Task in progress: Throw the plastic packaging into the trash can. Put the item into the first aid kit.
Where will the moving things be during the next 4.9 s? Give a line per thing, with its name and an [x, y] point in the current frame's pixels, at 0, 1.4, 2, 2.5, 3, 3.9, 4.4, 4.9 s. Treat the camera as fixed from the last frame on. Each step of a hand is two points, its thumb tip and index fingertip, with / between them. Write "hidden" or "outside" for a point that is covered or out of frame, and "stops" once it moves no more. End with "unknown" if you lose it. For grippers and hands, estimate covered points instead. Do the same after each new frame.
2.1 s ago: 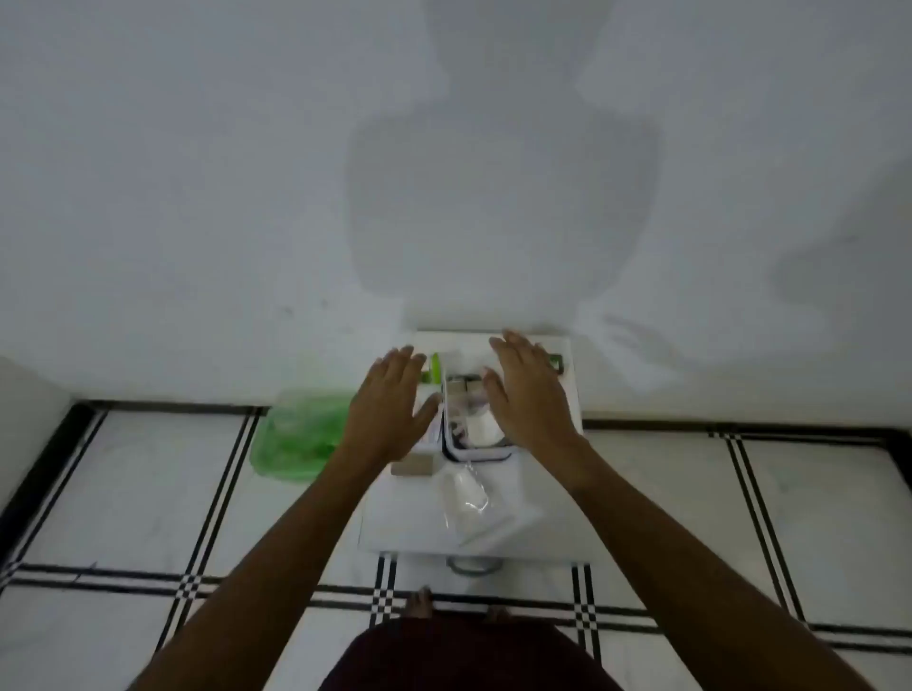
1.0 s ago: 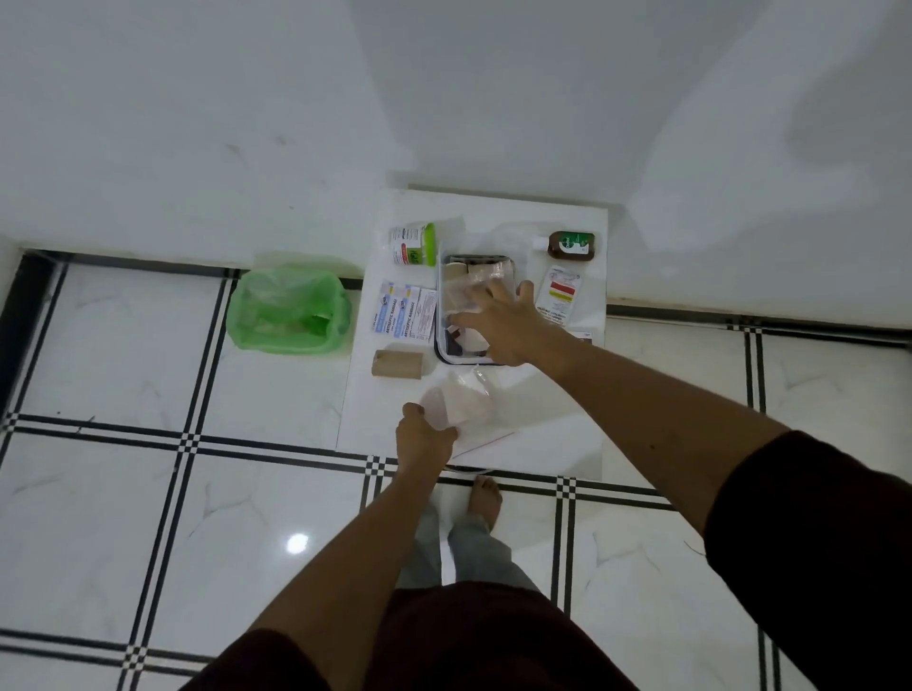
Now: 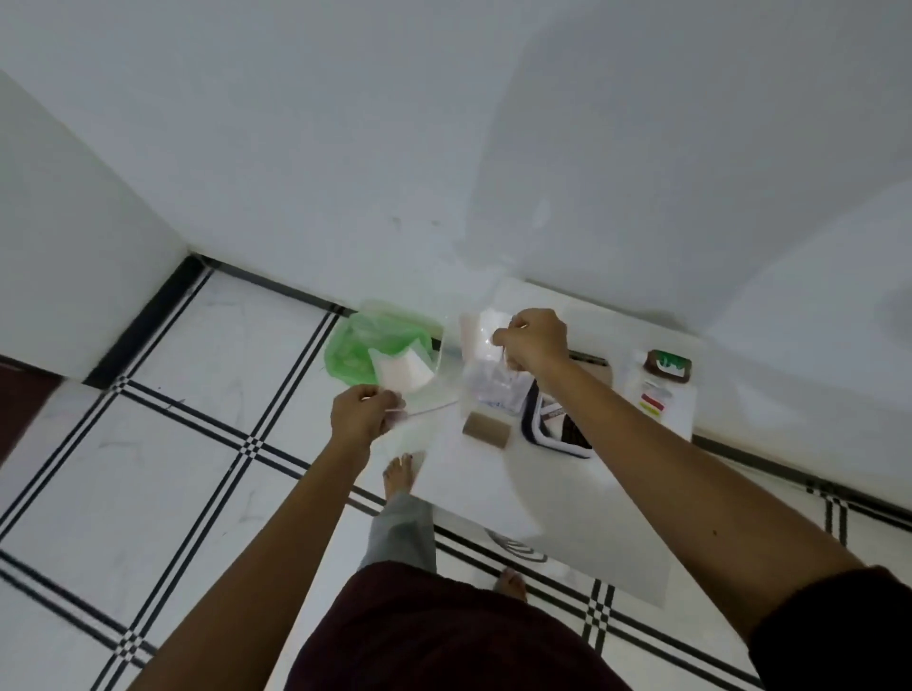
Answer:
clear plastic packaging: [408, 376] [359, 328] hidden hidden hidden hidden hidden hidden
tan bandage roll: [486, 429] [486, 429] [486, 429] [486, 429] [486, 429] [548, 381] [587, 416] [581, 405]
slim white ointment box: [647, 448] [647, 448] [647, 448] [647, 448] [647, 448] [647, 448] [644, 427] [613, 377]
clear plastic first aid box: [566, 406] [566, 406] [566, 406] [566, 406] [567, 395] [580, 391] stops
left hand: [398, 402]/[391, 400] [351, 338]/[350, 333] [415, 372]/[415, 357] [490, 438]/[494, 418] [455, 446]/[478, 428] [540, 404]/[537, 375] [568, 423]/[572, 409] [557, 411]/[560, 400]
right hand: [498, 344]/[513, 343] [378, 338]/[380, 339] [452, 361]/[452, 352] [544, 428]/[549, 416] [600, 423]/[595, 405] [639, 473]/[635, 452] [630, 446]/[653, 431] [600, 380]/[618, 387]

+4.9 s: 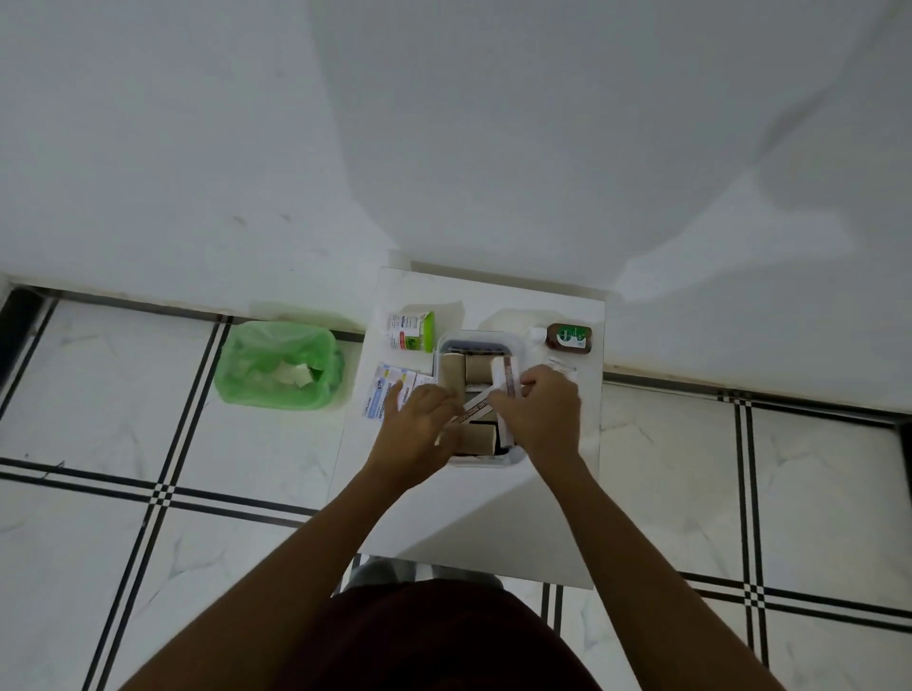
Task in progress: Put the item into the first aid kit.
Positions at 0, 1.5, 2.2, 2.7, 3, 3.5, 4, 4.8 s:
slim white ointment box: [504, 388] [504, 415] stops
blue and white adhesive bandage strips: [393, 389] [401, 398] [404, 365] [480, 388] [483, 390] [474, 397] [486, 406] [470, 402]
silver pill strip with red and yellow stripes: [563, 369] [554, 383] [557, 365] [536, 336] [506, 334] [479, 350] [466, 370] [472, 360]
left hand: [455, 430]/[458, 416] [408, 412]/[372, 395] [394, 365]/[384, 373] [477, 366]/[476, 366] [476, 379]/[471, 349] [474, 433]/[469, 420] [485, 433]/[474, 415] [423, 348]/[429, 326]
right hand: [494, 390]/[514, 393] [534, 384]/[566, 395] [541, 380]/[551, 389] [545, 351]/[549, 335] [531, 331]/[522, 312] [497, 344]/[499, 333] [493, 351]/[494, 348] [500, 360]/[505, 355]

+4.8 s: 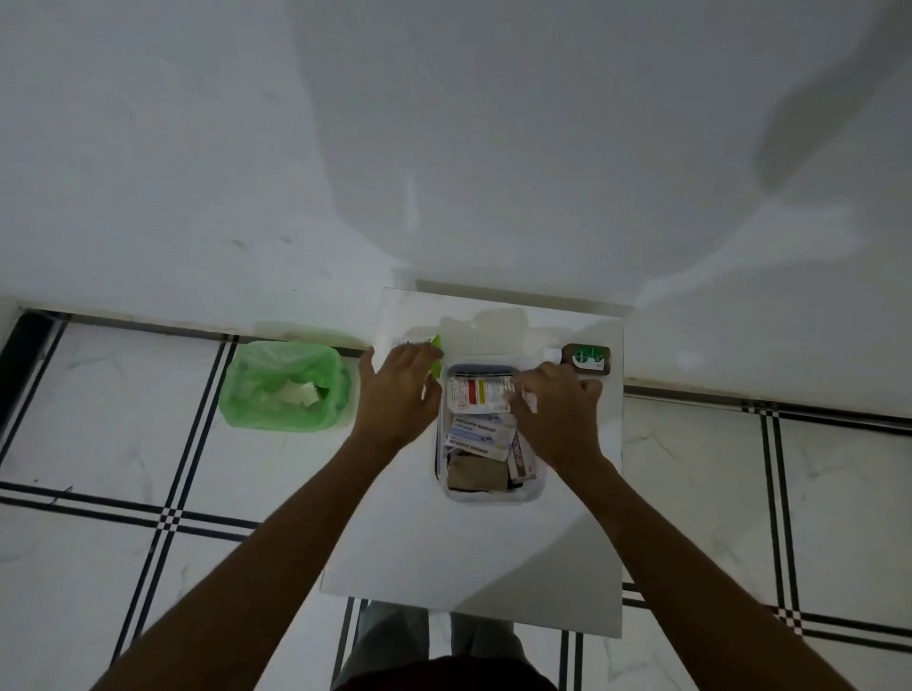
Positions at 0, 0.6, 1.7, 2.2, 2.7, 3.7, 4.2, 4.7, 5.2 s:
white jar with lime green lid: [430, 353] [422, 355] [500, 441] [488, 444] [489, 431] [475, 441] [472, 444] [477, 468] [481, 477]
brown bottle with green label: [583, 359] [576, 355] [533, 367] [478, 401] [475, 428] stops
left hand: [429, 380]/[435, 355] [412, 379]/[413, 328] [487, 463]/[487, 409] [489, 456]/[474, 413] [496, 439]/[483, 396] [484, 443]/[474, 395] [482, 435]/[468, 383] [488, 451]/[484, 404] [471, 456]/[470, 415]
right hand: [513, 391]/[518, 385] [587, 382]/[580, 344] [523, 376]/[523, 339] [490, 394]/[484, 376] [519, 411]/[522, 401] [493, 478]/[519, 427] [515, 461]/[531, 446] [511, 480]/[533, 458] [510, 471]/[518, 462]

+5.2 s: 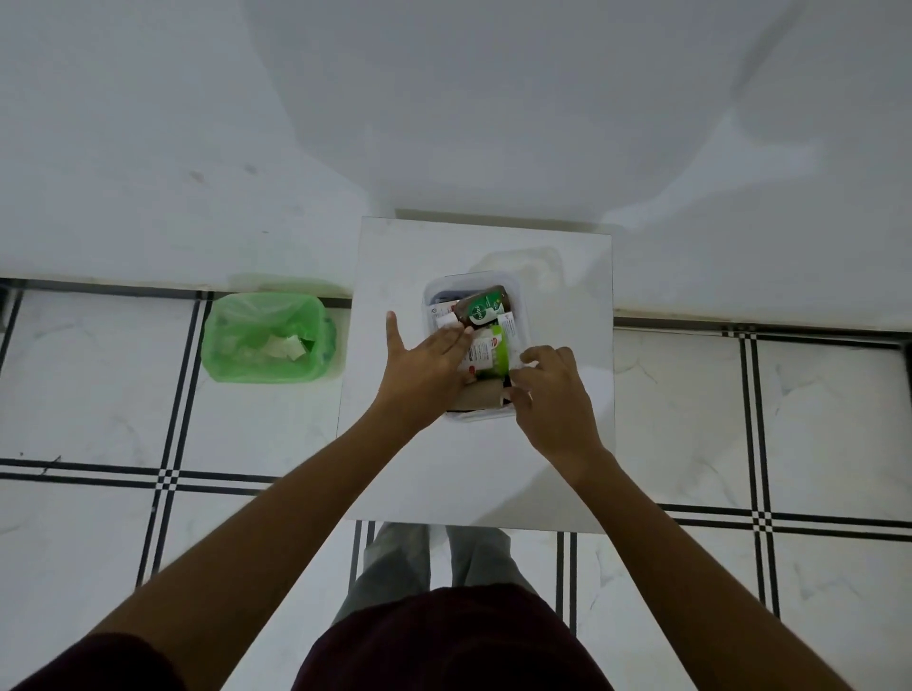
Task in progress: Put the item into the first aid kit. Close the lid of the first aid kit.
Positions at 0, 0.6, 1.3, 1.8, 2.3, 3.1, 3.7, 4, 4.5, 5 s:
slim white ointment box: [512, 346] [506, 365] [506, 365] [506, 365] hidden hidden hidden hidden hidden hidden
white jar with lime green lid: [486, 350] [465, 364] [465, 364] [465, 364] hidden hidden hidden hidden hidden hidden
clear plastic first aid box: [476, 346] [480, 349] [446, 341] [446, 342] [468, 345] stops
black lid with first aid label: hidden hidden [507, 350] [523, 339] [497, 336] [465, 338] stops
left hand: [467, 375]/[463, 335] [449, 378]/[433, 336] [385, 385]/[398, 341] [394, 385]/[402, 343] [421, 322]/[419, 327] [409, 357]/[410, 335] [425, 364]/[421, 372] [428, 365]/[416, 374] [431, 322]/[421, 329] [434, 269]/[424, 276]
right hand: [506, 385]/[514, 376] [522, 375]/[538, 362] [500, 380]/[533, 392] [544, 371]/[555, 350] [439, 372]/[453, 361] [512, 368]/[518, 370] [506, 390]/[517, 387] [503, 388]/[518, 390] [516, 330]/[520, 334] [512, 276]/[514, 278]

